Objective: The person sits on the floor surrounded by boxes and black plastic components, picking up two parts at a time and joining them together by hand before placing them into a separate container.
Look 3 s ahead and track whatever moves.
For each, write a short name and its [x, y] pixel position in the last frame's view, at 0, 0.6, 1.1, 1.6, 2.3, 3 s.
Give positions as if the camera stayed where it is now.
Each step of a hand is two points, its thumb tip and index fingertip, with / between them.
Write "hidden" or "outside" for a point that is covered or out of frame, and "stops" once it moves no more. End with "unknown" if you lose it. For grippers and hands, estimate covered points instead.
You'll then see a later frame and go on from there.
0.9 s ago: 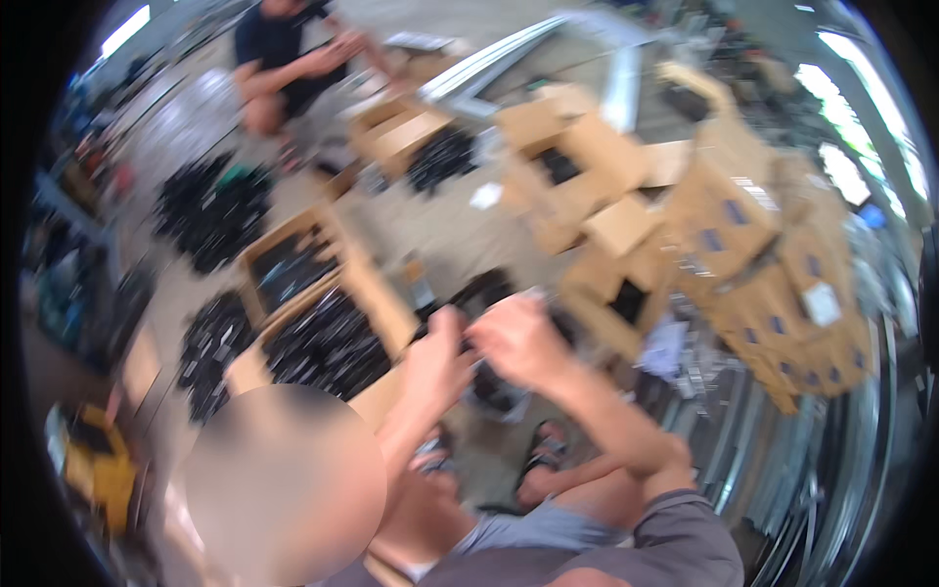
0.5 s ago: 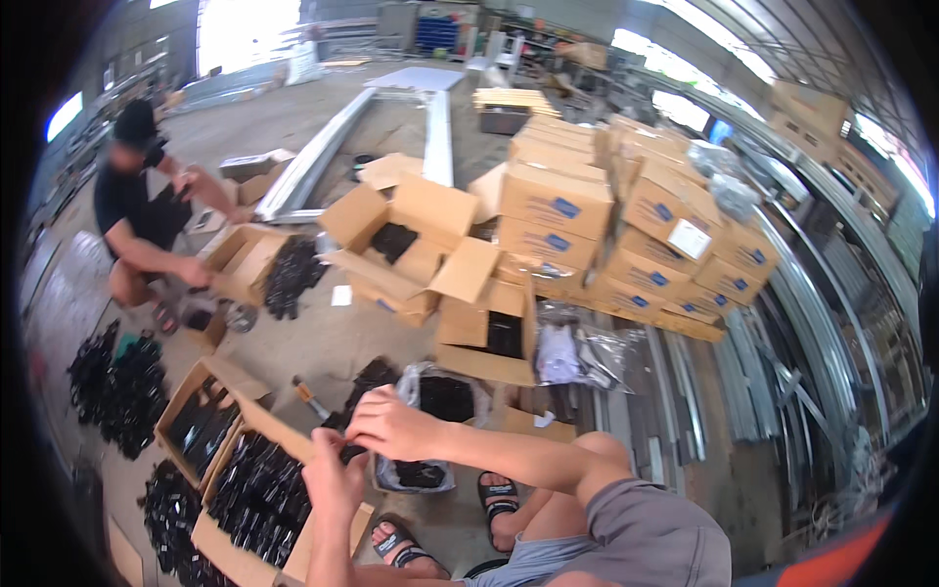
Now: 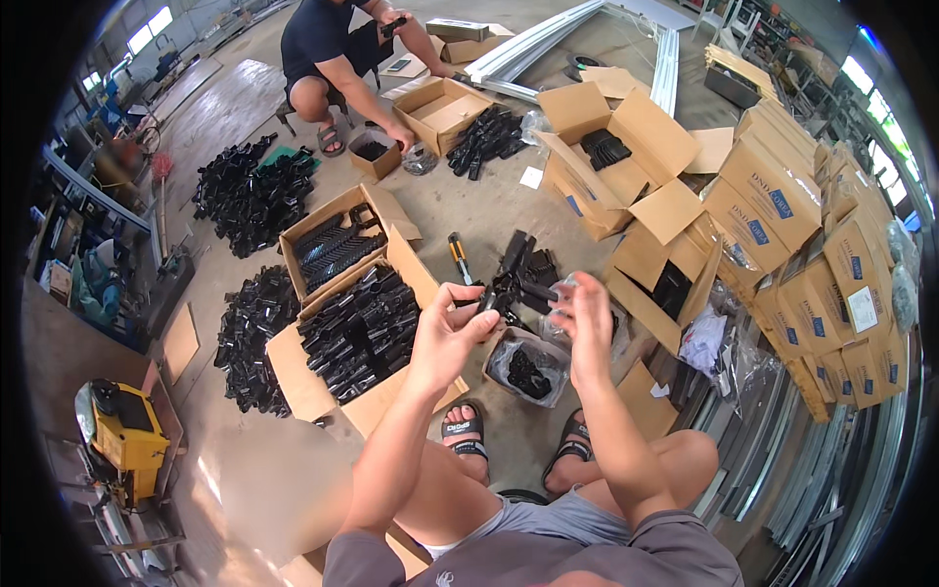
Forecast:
black plastic hinged assembly: [508, 285] [506, 276] [523, 275] [524, 274] [519, 268] [526, 272]
left hand: [497, 314]/[485, 295] [486, 298]/[477, 287] [506, 309]/[494, 296] [508, 308]/[495, 296] [505, 300]/[494, 290] [516, 314]/[503, 295]
right hand: [580, 289]/[578, 277] [537, 285]/[533, 271] [563, 292]/[544, 265] [566, 288]/[545, 263] [552, 287]/[534, 270] [554, 285]/[543, 277]

